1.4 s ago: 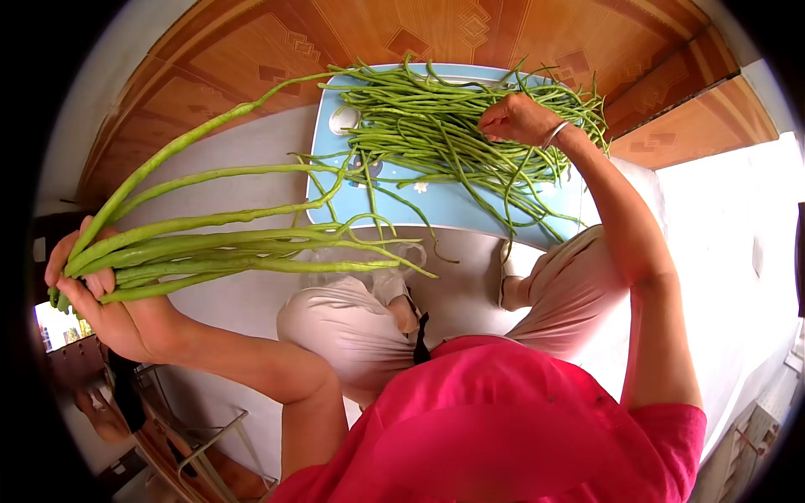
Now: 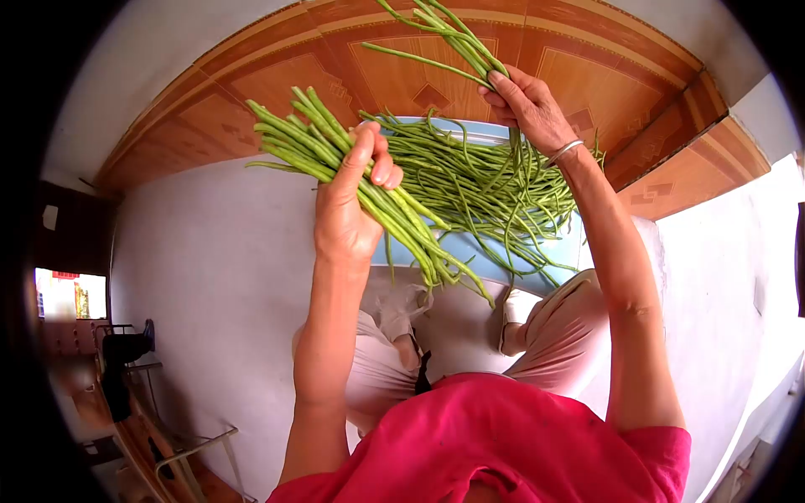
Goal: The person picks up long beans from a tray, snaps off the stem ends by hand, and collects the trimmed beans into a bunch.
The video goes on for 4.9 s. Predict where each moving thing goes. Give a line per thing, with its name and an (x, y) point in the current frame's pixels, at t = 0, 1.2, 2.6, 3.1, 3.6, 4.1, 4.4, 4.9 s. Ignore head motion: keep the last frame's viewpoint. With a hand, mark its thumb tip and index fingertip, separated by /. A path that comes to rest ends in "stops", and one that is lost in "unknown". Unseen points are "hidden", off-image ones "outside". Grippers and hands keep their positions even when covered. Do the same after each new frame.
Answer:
bunch of long green beans: (358, 186) (394, 170) (418, 187) (412, 188) (389, 192) (403, 201) (387, 192) (371, 190)
small handful of long beans: (488, 69) (454, 147) hidden hidden hidden hidden hidden hidden
left hand: (362, 136)/(374, 128) (427, 150)/(445, 139) (445, 182)/(448, 173) (419, 160)/(443, 166) (393, 159)/(406, 148) (402, 162)/(416, 156) (380, 146)/(385, 143) (350, 140)/(358, 138)
right hand: (492, 75)/(483, 94) (459, 166)/(452, 207) (507, 156)/(488, 138) (534, 101)/(520, 103) (476, 189)/(470, 187) (448, 185)/(449, 195) (471, 156)/(478, 168) (463, 191)/(470, 199)

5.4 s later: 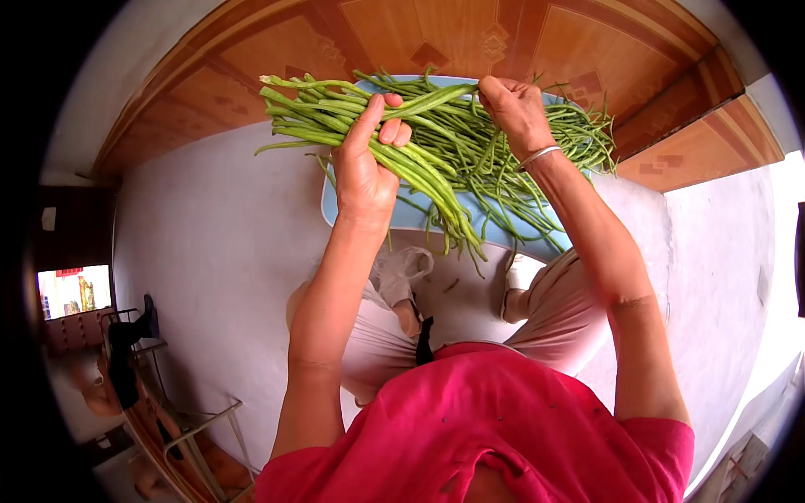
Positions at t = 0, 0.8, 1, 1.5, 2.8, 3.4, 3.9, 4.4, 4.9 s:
bunch of long green beans: (384, 148) (354, 146) (368, 146) (377, 144) (366, 137) (366, 133) (361, 139) (356, 140) (369, 140)
left hand: (374, 98)/(374, 95) (320, 98)/(322, 91) (353, 99)/(353, 91) (384, 102)/(382, 92) (379, 103)/(371, 89) (380, 103)/(383, 101) (363, 100)/(373, 91) (347, 100)/(360, 91) (374, 104)/(380, 92)
right hand: (485, 84)/(490, 104) (463, 170)/(462, 172) (462, 109)/(464, 108) (448, 143)/(450, 138) (462, 120)/(465, 142) (458, 120)/(460, 142) (459, 115)/(447, 123) (449, 145)/(448, 164) (449, 140)/(450, 156)

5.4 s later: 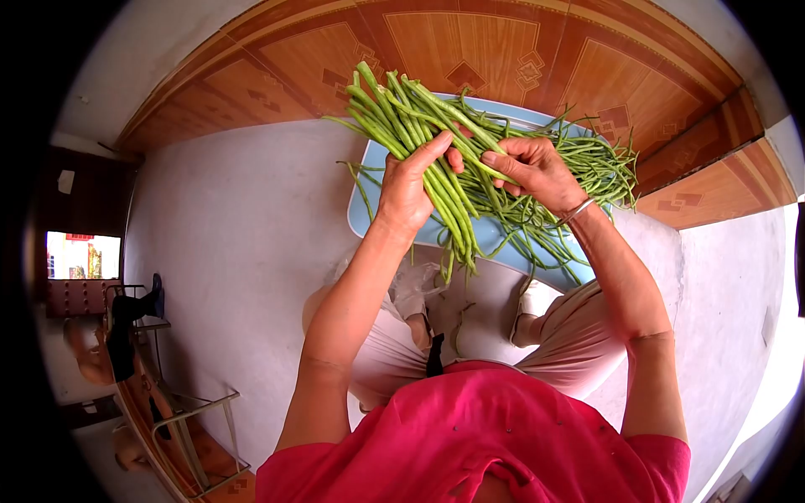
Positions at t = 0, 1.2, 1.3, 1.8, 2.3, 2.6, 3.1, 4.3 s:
bunch of long green beans: (425, 157) (416, 162) (412, 162) (377, 165) (385, 173) (390, 180) (383, 189) (373, 198)
left hand: (445, 135)/(453, 125) (402, 115)/(414, 112) (392, 113)/(405, 111) (316, 108)/(321, 115) (304, 112)/(309, 119) (299, 107)/(306, 110) (285, 115)/(289, 121) (265, 121)/(272, 132)
right hand: (487, 157)/(488, 175) (511, 147)/(504, 167) (513, 146)/(505, 168) (546, 155)/(544, 171) (548, 165)/(538, 176) (535, 158)/(530, 155) (537, 169)/(528, 170) (528, 178)/(526, 177)

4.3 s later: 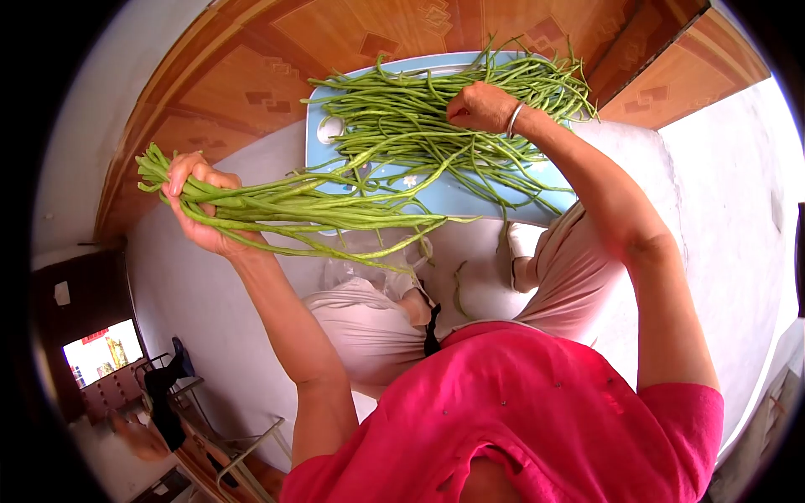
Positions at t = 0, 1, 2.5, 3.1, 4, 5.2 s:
bunch of long green beans: (283, 207) (277, 204) (302, 164) (324, 167) (303, 170) (293, 170)
single long green bean: hidden hidden hidden (429, 89) (319, 149) (324, 157)
left hand: (164, 186)/(173, 192) (187, 178)/(195, 172) (272, 130)/(280, 121) (307, 125)/(313, 121) (288, 131)/(299, 119) (267, 139)/(274, 126)
right hand: (459, 121)/(458, 121) (459, 77)/(477, 69) (445, 120)/(459, 110) (417, 79)/(417, 83) (408, 139)/(411, 136) (414, 88)/(422, 82)

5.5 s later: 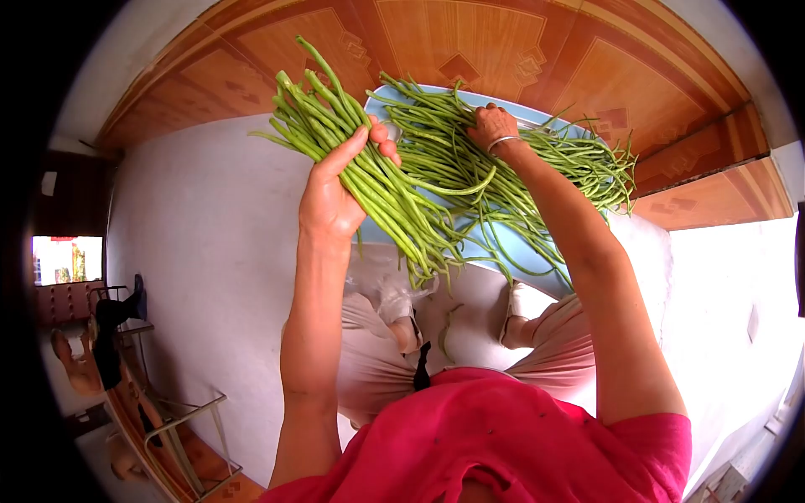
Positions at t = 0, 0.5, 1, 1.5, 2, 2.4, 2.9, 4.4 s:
bunch of long green beans: (367, 174) (377, 172) (430, 174) (431, 168) (433, 171) (440, 174) (441, 172) (437, 178)
pair of long green beans: hidden (489, 90) (546, 78) (532, 129) (532, 131) (486, 150) (484, 154) (481, 161)
left hand: (361, 133)/(370, 123) (362, 125)/(375, 116) (442, 139)/(451, 127) (435, 125)/(428, 107) (438, 130)/(438, 115) (451, 136)/(449, 122) (443, 134)/(445, 124) (442, 150)/(439, 126)
right hand: (469, 125)/(479, 118) (491, 94)/(496, 101) (562, 86)/(539, 97) (551, 134)/(535, 158) (551, 131)/(539, 147) (538, 153)/(526, 144) (526, 175)/(516, 174) (545, 182)/(536, 154)

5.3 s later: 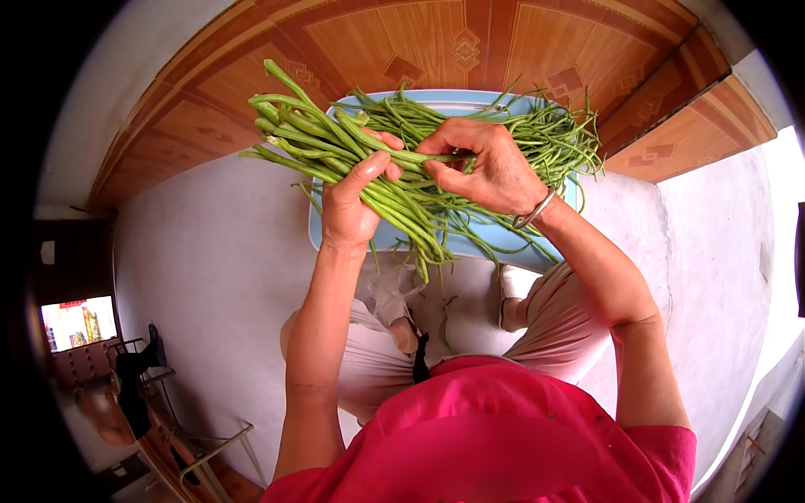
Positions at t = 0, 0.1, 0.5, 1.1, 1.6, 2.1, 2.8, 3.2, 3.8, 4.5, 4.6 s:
bunch of long green beans: (371, 176) (371, 175) (378, 175) (390, 176) (419, 171) (413, 174) (404, 175) (402, 170) (395, 172) (410, 181) (410, 181)
left hand: (378, 158)/(377, 138) (379, 158)/(377, 136) (396, 158)/(397, 141) (389, 154)/(390, 139) (446, 167)/(448, 142) (445, 171)/(443, 145) (426, 162)/(426, 141) (425, 152)/(426, 136) (414, 163)/(416, 140) (435, 188)/(441, 159) (436, 188)/(438, 161)
right hand: (434, 165)/(430, 155) (433, 164)/(433, 155) (435, 139)/(439, 135) (471, 98)/(466, 98) (471, 85)/(451, 89) (477, 153)/(447, 132) (464, 151)/(456, 135) (449, 133)/(453, 126) (492, 186)/(489, 180) (460, 162)/(448, 144) (464, 162)/(452, 146)

